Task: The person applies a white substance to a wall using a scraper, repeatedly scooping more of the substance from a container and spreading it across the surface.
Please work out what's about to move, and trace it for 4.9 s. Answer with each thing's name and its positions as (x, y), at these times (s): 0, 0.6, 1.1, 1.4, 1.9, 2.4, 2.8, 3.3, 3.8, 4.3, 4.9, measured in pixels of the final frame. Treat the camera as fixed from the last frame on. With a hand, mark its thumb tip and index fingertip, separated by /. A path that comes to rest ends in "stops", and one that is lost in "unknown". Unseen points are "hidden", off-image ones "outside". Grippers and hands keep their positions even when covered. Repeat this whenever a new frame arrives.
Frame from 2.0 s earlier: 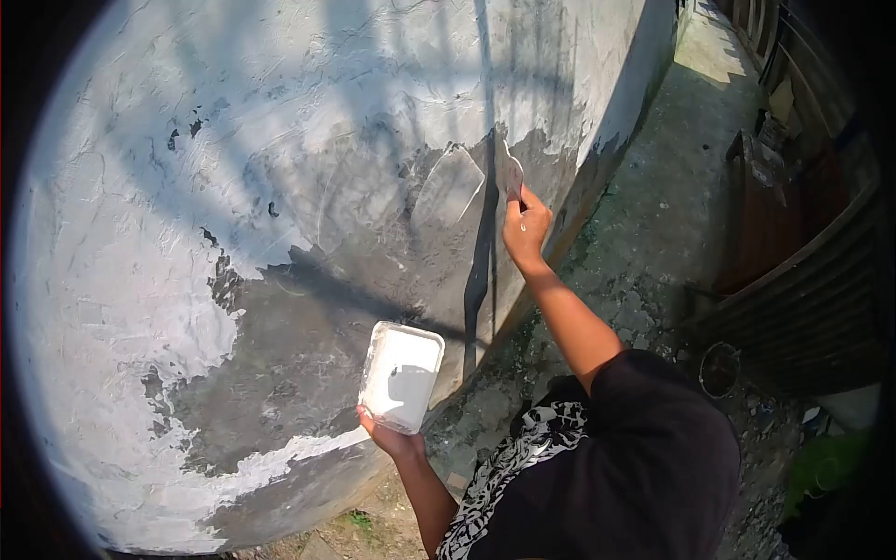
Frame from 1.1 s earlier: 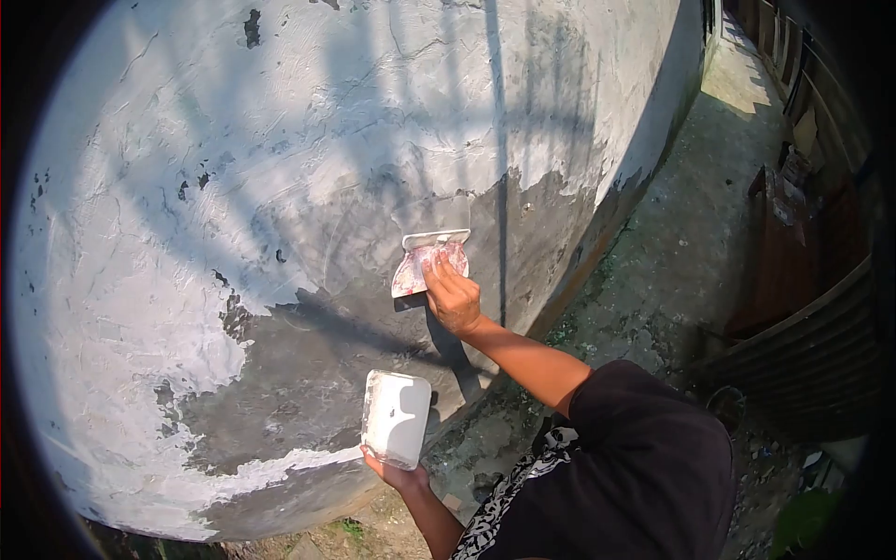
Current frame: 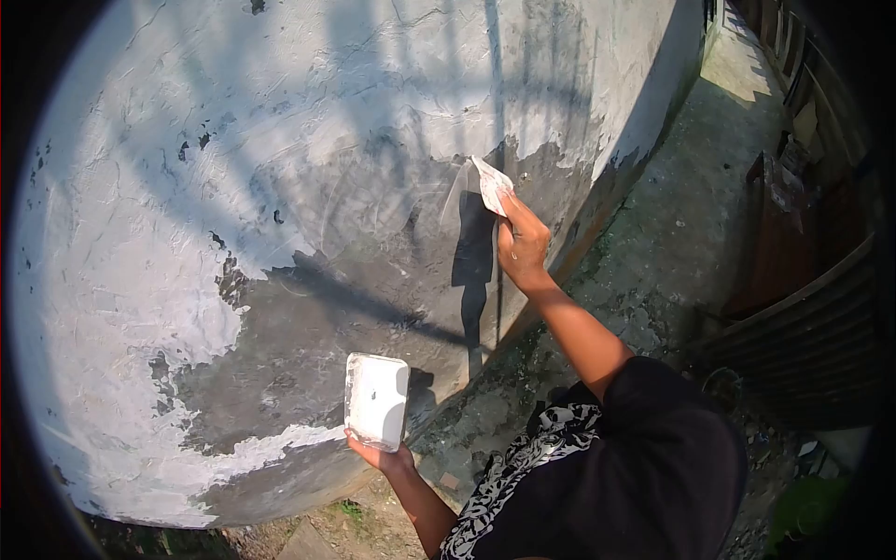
white rectangular plastic container: (377, 402) (382, 395) (398, 388) (389, 396) (369, 425) (366, 423) (400, 413) (401, 430) (437, 436) (421, 470) (438, 470)
pink patterned flat scraper: (493, 186) (472, 248) (453, 265) (459, 220) (416, 313) (394, 299) (476, 220) (402, 328) (408, 425) (402, 499) (422, 443)
left hand: (344, 433)/(350, 409) (345, 424)/(355, 399) (363, 416)/(373, 392) (355, 426)/(364, 402) (338, 456)/(344, 431) (334, 454)/(342, 429) (366, 441)/(374, 418) (360, 462)/(372, 438) (386, 455)/(398, 437) (371, 478)/(387, 463) (384, 475)/(402, 456)
right hand: (503, 220)/(501, 191) (484, 273)/(474, 256) (465, 284)/(459, 263) (474, 247)/(462, 225) (436, 330)/(419, 315) (406, 323)/(391, 307) (487, 253)/(483, 230) (422, 348)/(407, 334) (445, 431)/(423, 411) (430, 490)/(411, 485) (432, 446)/(426, 427)

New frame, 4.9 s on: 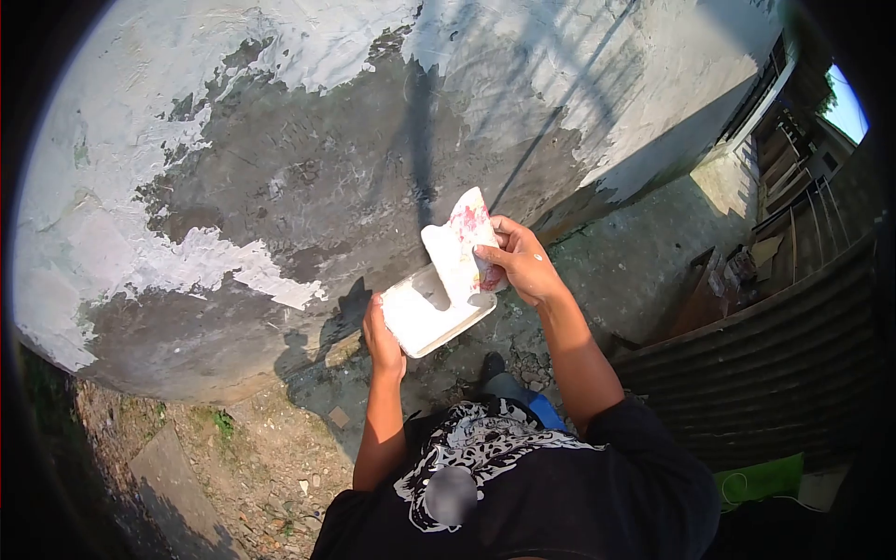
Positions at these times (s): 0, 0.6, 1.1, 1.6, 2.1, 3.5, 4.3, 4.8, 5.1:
white rectangular plastic container: (431, 311) (422, 308) (339, 331) (337, 312) (336, 319) (335, 317) (335, 309) stops
pink patterned flat scraper: (461, 246) (475, 235) (395, 92) (371, 165) (353, 130) (431, 33) (382, 59) (478, 71) (379, 163)
left hand: (373, 299)/(395, 289) (365, 316)/(383, 301) (285, 358)/(297, 335) (282, 340)/(298, 318) (283, 346)/(298, 322) (278, 348)/(292, 328) (276, 339)/(292, 318) stops
right hand: (475, 247)/(471, 232) (488, 231)/(477, 220) (391, 116)/(398, 88) (382, 190)/(376, 165) (365, 132)/(384, 132) (435, 65)/(438, 36) (395, 93)/(385, 69) (480, 105)/(484, 81) (392, 185)/(387, 160)

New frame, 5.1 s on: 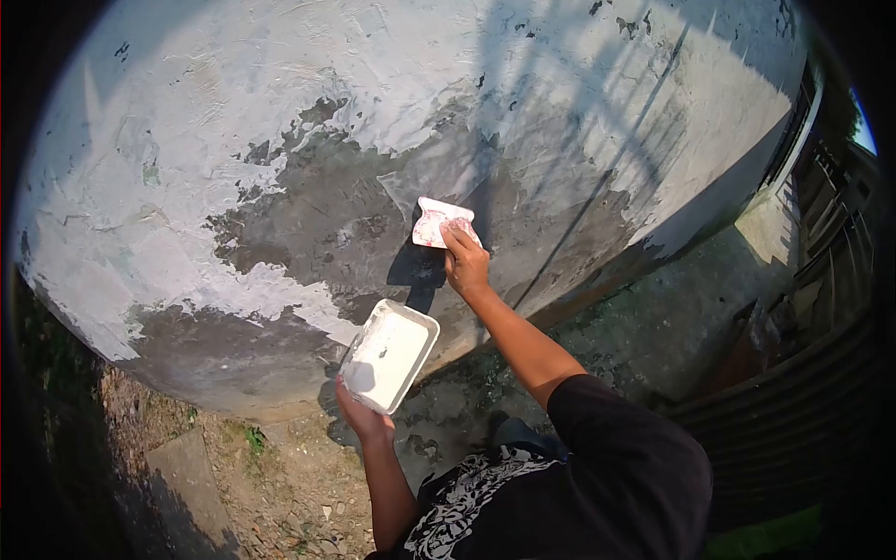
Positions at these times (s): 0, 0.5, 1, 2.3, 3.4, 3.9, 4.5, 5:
white rectangular plastic container: (389, 356) (390, 368) (409, 353) (461, 345) (468, 342) (423, 300) (413, 301) (398, 301)
pink patterned flat scraper: (442, 224) (499, 173) (552, 179) (459, 366) (513, 279) (522, 145) (536, 132) (459, 230)
left hand: (336, 379)/(350, 361) (336, 386)/(353, 366) (355, 370)/(373, 351) (408, 345)/(427, 336) (422, 339)/(437, 330) (366, 310)/(384, 297) (357, 303)/(381, 293) (345, 308)/(365, 296)
right hand: (454, 246)/(450, 222) (483, 190)/(498, 173) (548, 203)/(553, 185) (500, 351)/(480, 345) (528, 277)/(515, 264) (527, 173)/(531, 151) (537, 161)/(543, 141) (472, 252)/(466, 232)

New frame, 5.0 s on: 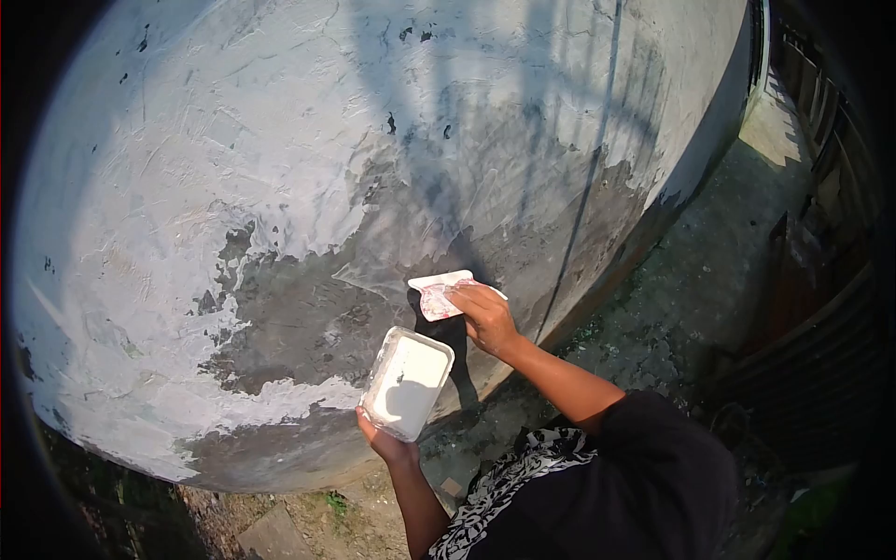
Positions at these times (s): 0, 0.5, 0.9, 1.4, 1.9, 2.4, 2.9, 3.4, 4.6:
white rectangular plastic container: (407, 384) (405, 411) (422, 409) (379, 423) (414, 418) (429, 401) (406, 415) (388, 432) (391, 472)
pink patterned flat scraper: (444, 294) (436, 289) (474, 278) (423, 319) (491, 246) (525, 247) (440, 291) (424, 343) (339, 490)
left hand: (355, 410)/(374, 387) (355, 434)/(372, 410) (367, 433)/(386, 411) (338, 452)/(351, 427) (364, 440)/(380, 417) (377, 420)/(397, 398) (359, 439)/(377, 416) (338, 456)/(349, 439) (344, 474)/(358, 459)
right hand: (466, 311)/(451, 296) (438, 308)/(433, 290) (494, 304)/(486, 286) (447, 335)/(432, 321) (489, 276)/(491, 256) (524, 267)/(529, 250) (437, 323)/(439, 299) (435, 362)/(430, 347) (370, 499)/(351, 492)

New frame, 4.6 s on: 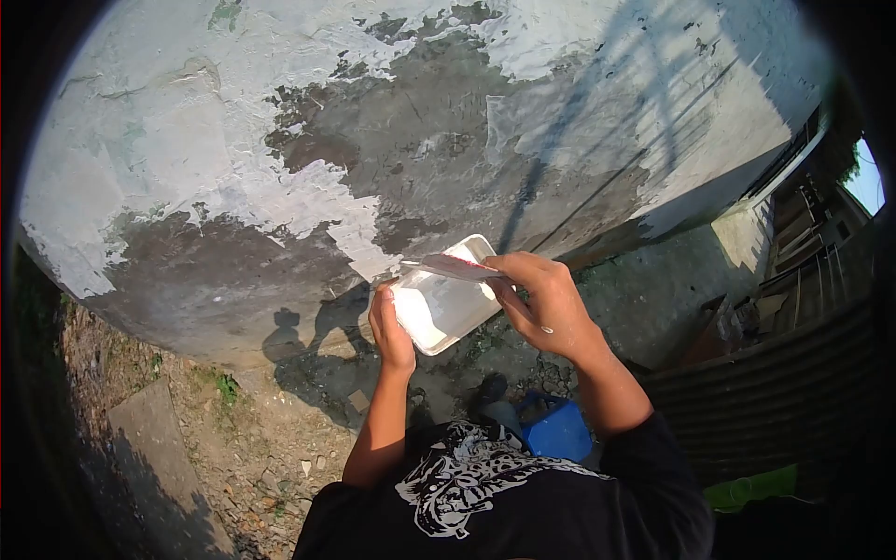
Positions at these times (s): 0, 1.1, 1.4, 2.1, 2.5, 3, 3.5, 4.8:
white rectangular plastic container: (442, 300) (457, 279) (446, 274) (445, 260) (442, 254) (474, 250) (433, 271) (419, 273)
pink patterned flat scraper: (456, 267) (506, 245) (493, 252) (514, 242) (507, 252) (459, 286) (501, 225) (510, 269)
left hand: (381, 291)/(399, 280) (388, 279)/(412, 274) (382, 275)/(406, 269) (387, 268)/(403, 253) (390, 259)/(409, 250) (405, 270)/(421, 258) (374, 270)/(396, 262) (355, 288)/(372, 274)
right hand: (501, 281)/(487, 266) (508, 252)/(517, 247) (499, 257)/(507, 250) (513, 257)/(516, 253) (502, 277)/(507, 262) (461, 309)/(469, 302) (497, 251)/(507, 227) (512, 285)/(516, 275)

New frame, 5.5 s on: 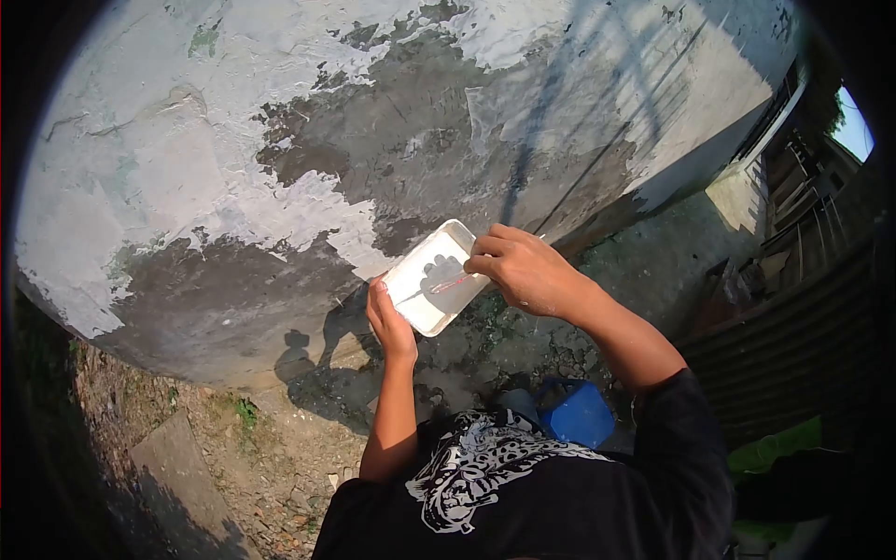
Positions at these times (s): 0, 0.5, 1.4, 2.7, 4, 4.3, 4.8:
white rectangular plastic container: (435, 277) (430, 290) (437, 260) (331, 266) (346, 269) (371, 233) (426, 222)
pink patterned flat scraper: (448, 283) (424, 299) (501, 183) (429, 92) (463, 35) (404, 150) (428, 227)
left hand: (375, 283)/(394, 275) (378, 282)/(396, 274) (382, 258)/(401, 247) (279, 289)/(296, 266) (288, 294)/(309, 270) (308, 259)/(324, 248) (370, 208)/(391, 203)
right hand: (497, 276)/(476, 267) (465, 288)/(448, 280) (515, 185)/(505, 176) (430, 118)/(426, 89) (464, 63)/(462, 41) (434, 153)/(423, 143) (464, 215)/(449, 206)

